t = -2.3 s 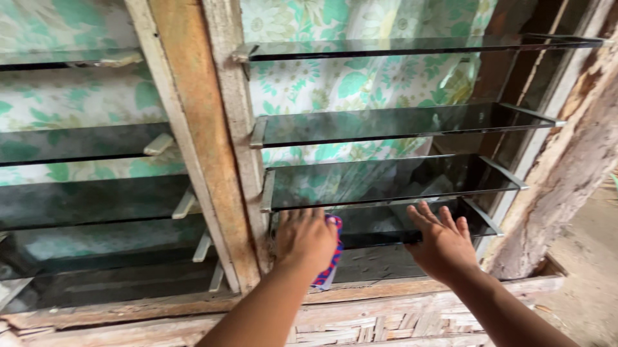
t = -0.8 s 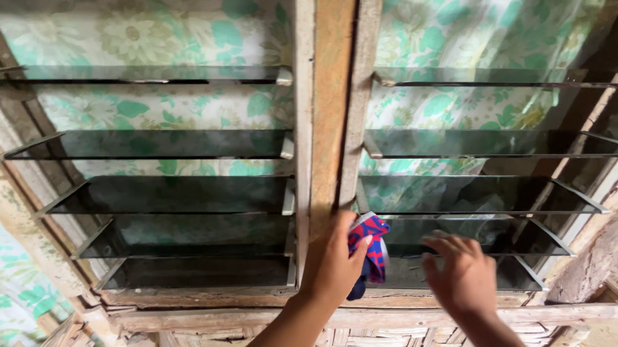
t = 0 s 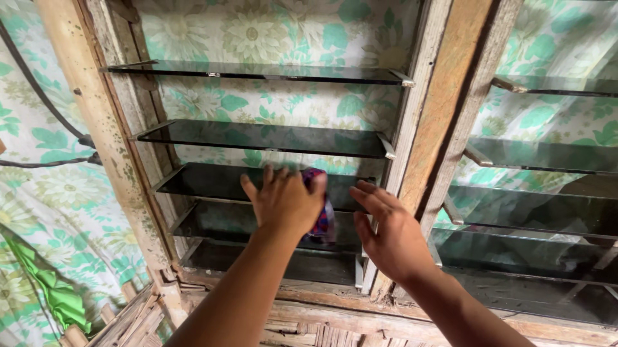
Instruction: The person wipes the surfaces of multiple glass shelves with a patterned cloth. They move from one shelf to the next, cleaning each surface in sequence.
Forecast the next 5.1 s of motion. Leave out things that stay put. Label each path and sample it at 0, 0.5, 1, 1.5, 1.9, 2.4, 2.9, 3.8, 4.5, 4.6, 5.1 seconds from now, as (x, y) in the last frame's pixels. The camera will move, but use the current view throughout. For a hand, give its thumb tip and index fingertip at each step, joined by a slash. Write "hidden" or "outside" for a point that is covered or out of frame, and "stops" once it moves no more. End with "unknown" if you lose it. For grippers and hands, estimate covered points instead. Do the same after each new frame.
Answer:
purple, red and grey patterned cloth: (317, 204) (307, 199) (230, 196) (229, 199) (191, 199) (197, 197) (251, 199) (287, 202) (294, 193) (293, 192) (305, 198)
left hand: (322, 174)/(304, 181) (316, 182)/(303, 172) (271, 186)/(272, 181) (262, 175)/(256, 180) (221, 176)/(215, 175) (219, 166)/(216, 165) (296, 186)/(286, 181) (326, 179)/(306, 166) (294, 166)/(288, 167) (291, 158)/(289, 152) (285, 159)/(290, 164)
right hand: (360, 214)/(356, 190) (345, 212)/(348, 190) (328, 212)/(330, 187) (319, 206)/(323, 185) (321, 207)/(323, 186) (319, 207)/(323, 184) (325, 213)/(323, 184) (329, 222)/(325, 187) (314, 218)/(311, 192) (315, 211)/(314, 190) (337, 195)/(336, 188)

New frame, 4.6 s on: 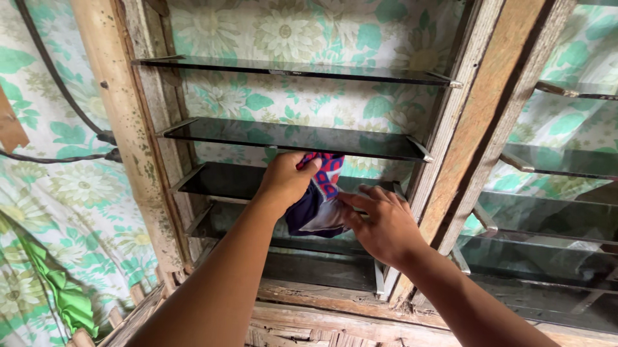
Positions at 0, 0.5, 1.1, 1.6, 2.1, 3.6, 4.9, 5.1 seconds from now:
purple, red and grey patterned cloth: (319, 195) (333, 201) (282, 183) (342, 204) (323, 182) (348, 194) (328, 198) (330, 197)
left hand: (320, 160)/(315, 154) (314, 161)/(316, 166) (311, 176)/(297, 157) (348, 163)/(344, 164) (303, 181)/(284, 170) (301, 206)/(294, 173) (292, 180)/(295, 165) (357, 174)/(349, 159)
right hand: (344, 215)/(341, 193) (366, 199)/(364, 192) (375, 204)/(377, 187) (375, 184)/(373, 174) (318, 178)/(318, 169) (348, 187)/(350, 176) (353, 186)/(358, 158) (363, 206)/(375, 167)

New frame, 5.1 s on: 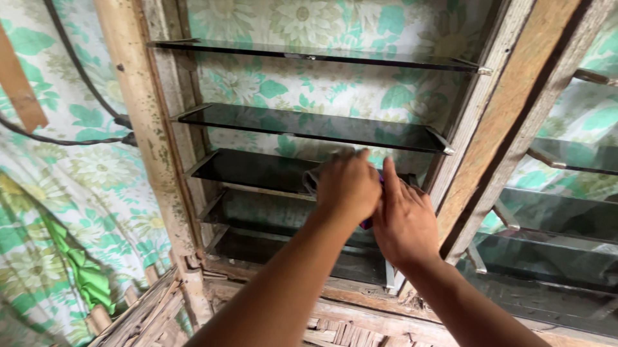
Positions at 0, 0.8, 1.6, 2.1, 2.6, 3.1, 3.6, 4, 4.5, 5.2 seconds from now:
purple, red and grey patterned cloth: (343, 191) (244, 177) (245, 180) (245, 192) (248, 189) (254, 185) (292, 195) (308, 195) (333, 197) (334, 200)
left hand: (372, 168)/(364, 152) (268, 162)/(263, 159) (274, 161)/(258, 150) (274, 168)/(260, 158) (279, 167)/(262, 166) (278, 158)/(265, 153) (335, 182)/(315, 181) (328, 167)/(312, 163) (376, 184)/(357, 175) (367, 161)/(343, 173)
right hand: (377, 201)/(391, 161) (358, 203)/(377, 179) (354, 204)/(376, 178) (352, 205)/(375, 179) (353, 206)/(376, 181) (353, 205)/(376, 180) (354, 206)/(377, 180) (359, 212)/(384, 173) (366, 223)/(384, 177) (369, 218)/(387, 173)

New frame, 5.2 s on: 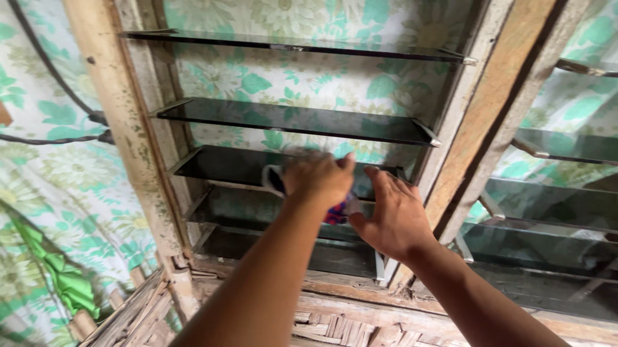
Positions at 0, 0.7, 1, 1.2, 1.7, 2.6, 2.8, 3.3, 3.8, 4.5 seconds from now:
purple, red and grey patterned cloth: (319, 196) (334, 196) (336, 193) (350, 205) (353, 201) (348, 197) (348, 209) (340, 252) (318, 256) (338, 247)
left hand: (350, 155)/(327, 168) (306, 157)/(298, 157) (312, 166)/(301, 160) (315, 167)/(302, 160) (313, 169)/(299, 161) (314, 167)/(300, 160) (304, 170)/(306, 165) (331, 210)/(348, 214) (312, 214)/(316, 213) (329, 242)/(322, 215)
right hand: (354, 213)/(370, 167) (316, 169)/(324, 158) (334, 176)/(346, 170) (351, 191)/(362, 186) (340, 167)/(363, 158) (329, 175)/(349, 164) (332, 194)/(342, 180) (334, 241)/(335, 208) (337, 246)/(343, 225) (345, 220)/(343, 222)

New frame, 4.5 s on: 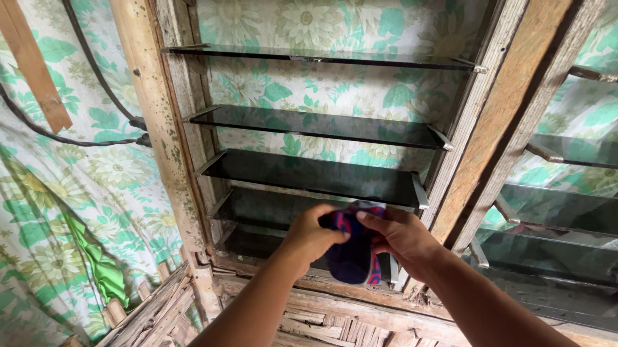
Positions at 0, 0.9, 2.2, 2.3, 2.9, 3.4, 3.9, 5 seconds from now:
purple, red and grey patterned cloth: (354, 243) (340, 231) (304, 214) (302, 211) (253, 209) (253, 211) (295, 220) (317, 219)
left hand: (346, 237)/(339, 213) (334, 227)/(331, 222) (335, 218)/(328, 200) (330, 215)/(327, 198) (277, 203)/(265, 185) (262, 188)/(254, 186) (311, 210)/(300, 193) (328, 208)/(317, 191)
right hand: (361, 217)/(359, 220) (344, 238)/(350, 224) (357, 233)/(364, 217) (354, 235)/(365, 215) (353, 239)/(363, 213) (354, 236)/(365, 213) (355, 240)/(365, 212) (365, 260)/(364, 209)

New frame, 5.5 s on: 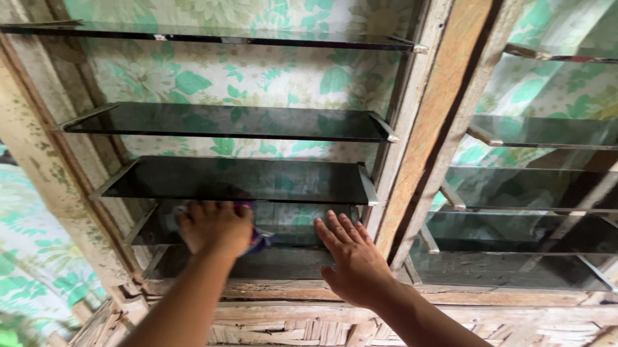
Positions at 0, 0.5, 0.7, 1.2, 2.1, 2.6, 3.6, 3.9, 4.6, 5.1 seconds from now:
purple, red and grey patterned cloth: (230, 227) (288, 233) (239, 230) (276, 231) (296, 238) (303, 235) (301, 232) (308, 234) (303, 236) (301, 239)
left hand: (242, 207)/(222, 201) (298, 216)/(282, 206) (253, 209)/(231, 201) (284, 214)/(270, 206) (265, 220)/(244, 199) (291, 256)/(259, 206) (281, 252)/(258, 205) stops
right hand: (322, 269)/(318, 218) (329, 273)/(321, 218) (329, 275)/(321, 218) (327, 279)/(322, 218) (284, 221)/(295, 202) (305, 234)/(311, 211) (295, 225)/(305, 207) (294, 217)/(307, 198) (292, 217)/(304, 198) (300, 241)/(306, 216)

